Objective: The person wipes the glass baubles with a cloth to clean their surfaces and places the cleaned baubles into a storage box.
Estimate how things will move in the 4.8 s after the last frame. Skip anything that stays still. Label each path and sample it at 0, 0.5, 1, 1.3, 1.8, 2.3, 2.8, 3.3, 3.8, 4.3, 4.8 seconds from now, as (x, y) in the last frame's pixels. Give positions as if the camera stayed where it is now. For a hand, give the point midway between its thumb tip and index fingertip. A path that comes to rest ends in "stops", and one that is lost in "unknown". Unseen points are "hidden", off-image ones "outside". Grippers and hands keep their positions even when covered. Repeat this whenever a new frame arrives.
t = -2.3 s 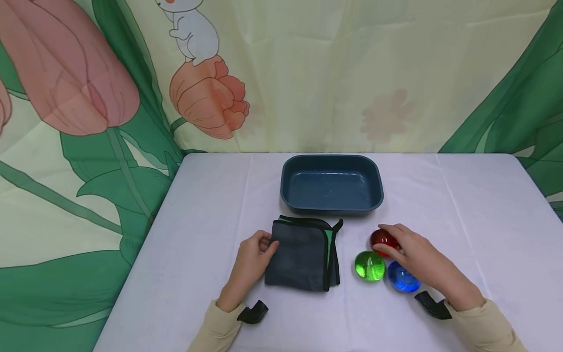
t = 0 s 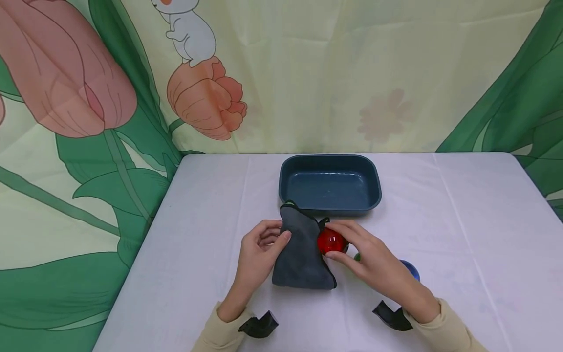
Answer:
red glass ball: (331, 242) (325, 242) (328, 240) (327, 240) (325, 239) (323, 238) (324, 239) (321, 238) stops
left hand: (291, 231) (299, 231) (305, 243) (308, 246) (314, 244) (317, 243) (320, 241) (321, 242) (319, 242) stops

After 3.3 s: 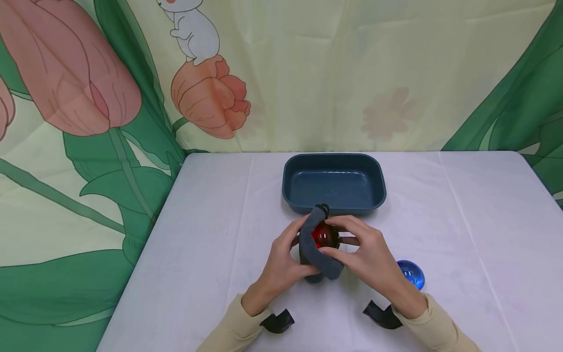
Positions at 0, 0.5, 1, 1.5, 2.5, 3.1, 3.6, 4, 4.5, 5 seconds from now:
left hand: (325, 241) (322, 241) (319, 238) (319, 238) (320, 236) (319, 232) (320, 233) (321, 233) (323, 233) (320, 226)
right hand: (326, 239) (328, 236) (333, 248) (332, 245) (334, 236) (338, 239) (333, 242) (334, 240) (336, 235) (338, 233)

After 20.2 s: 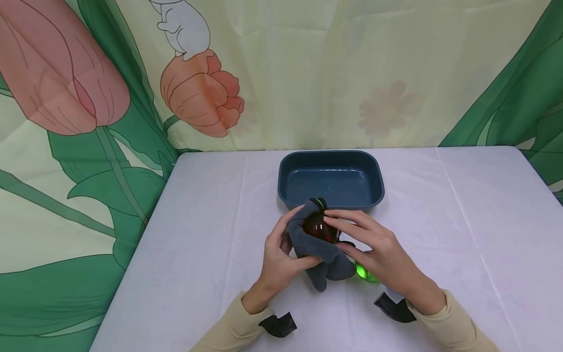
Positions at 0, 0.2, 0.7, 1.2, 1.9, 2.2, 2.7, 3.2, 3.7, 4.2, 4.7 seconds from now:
green glass ball: (367, 270) (367, 270) (364, 273) (364, 276) (362, 280) stops

